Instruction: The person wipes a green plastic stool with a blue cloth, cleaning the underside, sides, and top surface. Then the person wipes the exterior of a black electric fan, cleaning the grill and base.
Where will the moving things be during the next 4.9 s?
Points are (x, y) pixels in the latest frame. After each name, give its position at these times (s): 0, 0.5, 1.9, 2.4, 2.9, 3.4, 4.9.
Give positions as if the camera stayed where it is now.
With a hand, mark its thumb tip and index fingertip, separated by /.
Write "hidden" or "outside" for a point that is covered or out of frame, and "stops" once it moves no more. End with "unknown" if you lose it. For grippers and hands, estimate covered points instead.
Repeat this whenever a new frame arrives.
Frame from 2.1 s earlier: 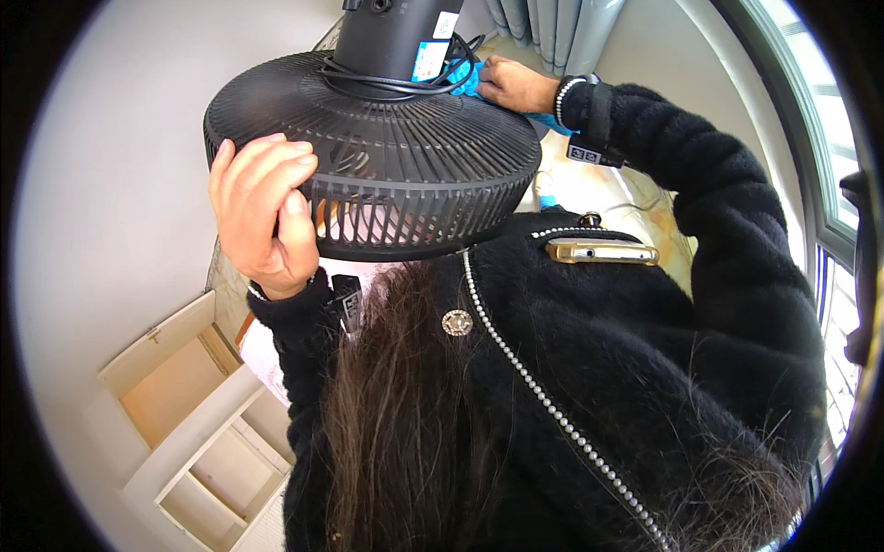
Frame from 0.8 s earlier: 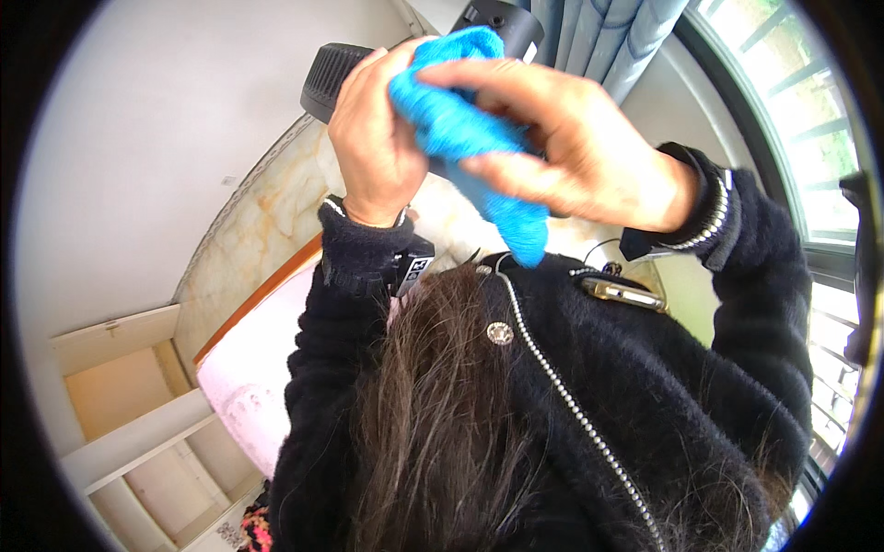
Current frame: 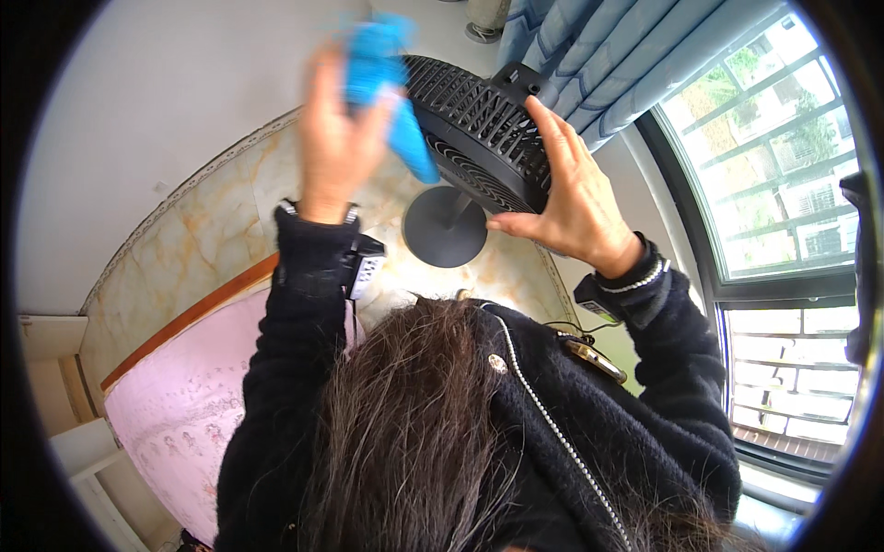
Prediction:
blue cloth: (383, 83) (440, 99) (405, 49) (385, 157) (443, 186) (395, 134) (406, 135)
left hand: (396, 83)/(377, 39) (421, 74)/(426, 65) (408, 64)/(412, 50) (360, 113)/(377, 108) (416, 158)/(426, 157) (380, 107)/(383, 110) (383, 121)/(374, 114)
right hand: (497, 213)/(538, 96) (505, 200)/(528, 107) (513, 204)/(531, 107) (514, 209)/(527, 114) (507, 195)/(525, 100) (506, 188)/(529, 94) (516, 195)/(533, 98)

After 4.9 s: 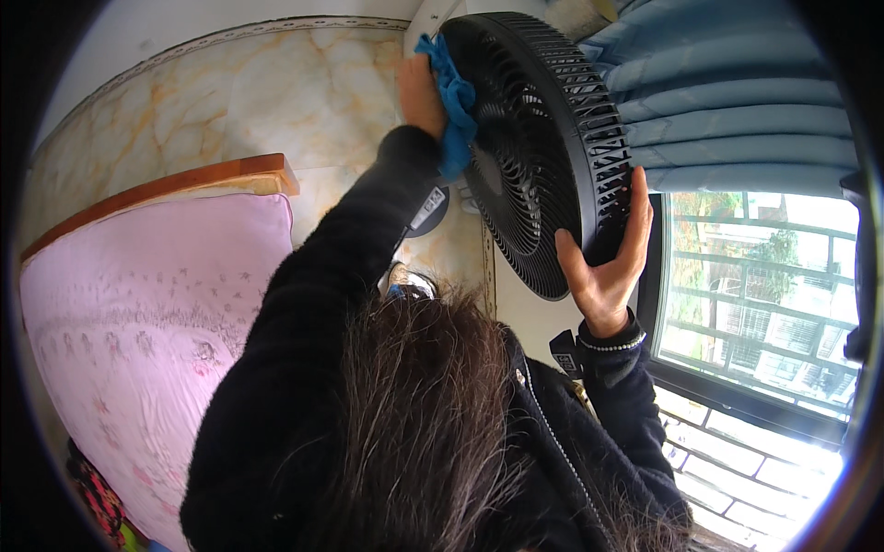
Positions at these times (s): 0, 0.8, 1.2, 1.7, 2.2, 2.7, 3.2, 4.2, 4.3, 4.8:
blue cloth: (452, 103) (518, 210) (441, 63) (539, 209) (460, 152) (461, 80) (589, 149) (540, 173) (498, 111) (530, 276)
left hand: (436, 78)/(432, 66) (534, 218)/(537, 175) (446, 15)/(437, 34) (534, 222)/(529, 196) (457, 145)/(454, 128) (451, 50)/(457, 44) (563, 151)/(573, 120) (514, 161)/(517, 128) (498, 92)/(486, 61) (523, 288)/(546, 284)
right hand: (568, 235)/(638, 167) (571, 218)/(641, 151) (559, 221)/(636, 155) (558, 209)/(646, 152) (550, 219)/(637, 156) (556, 216)/(638, 155) (552, 221)/(631, 156) (603, 234)/(632, 147) (612, 240)/(629, 150) (636, 240)/(629, 151)

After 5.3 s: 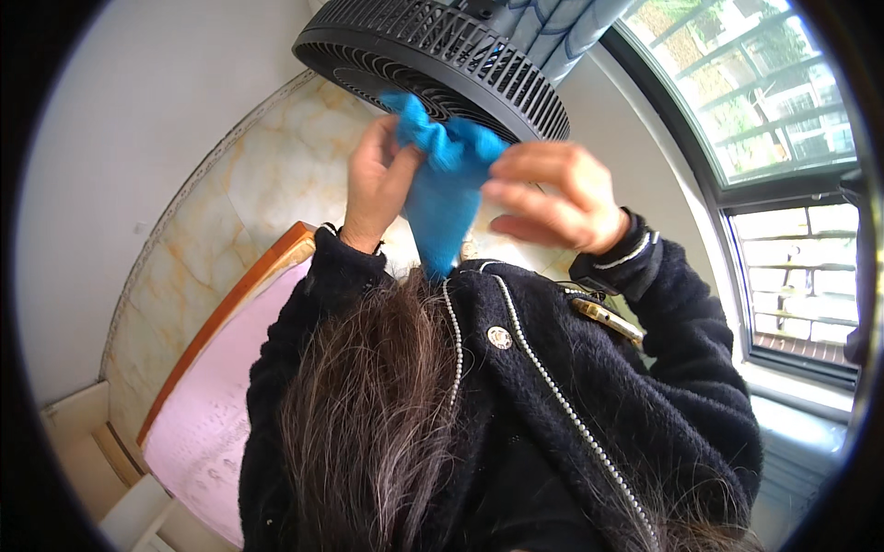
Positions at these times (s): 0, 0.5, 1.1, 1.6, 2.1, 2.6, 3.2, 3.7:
blue cloth: (445, 172) (489, 224) (526, 176) (478, 51) (549, 183) (513, 73) (577, 75) (460, 13)
left hand: (419, 143)/(414, 128) (474, 194)/(491, 177) (441, 78)/(447, 32) (419, 86)/(424, 47) (427, 84)/(436, 43) (420, 90)/(431, 50) (474, 144)/(465, 36) (418, 50)/(438, 10)
right hand: (504, 211)/(493, 165) (499, 206)/(483, 198) (553, 171)/(540, 168) (461, 109)/(458, 45) (562, 180)/(560, 166) (534, 123)/(528, 81) (619, 51)/(598, 20) (474, 123)/(522, 28)

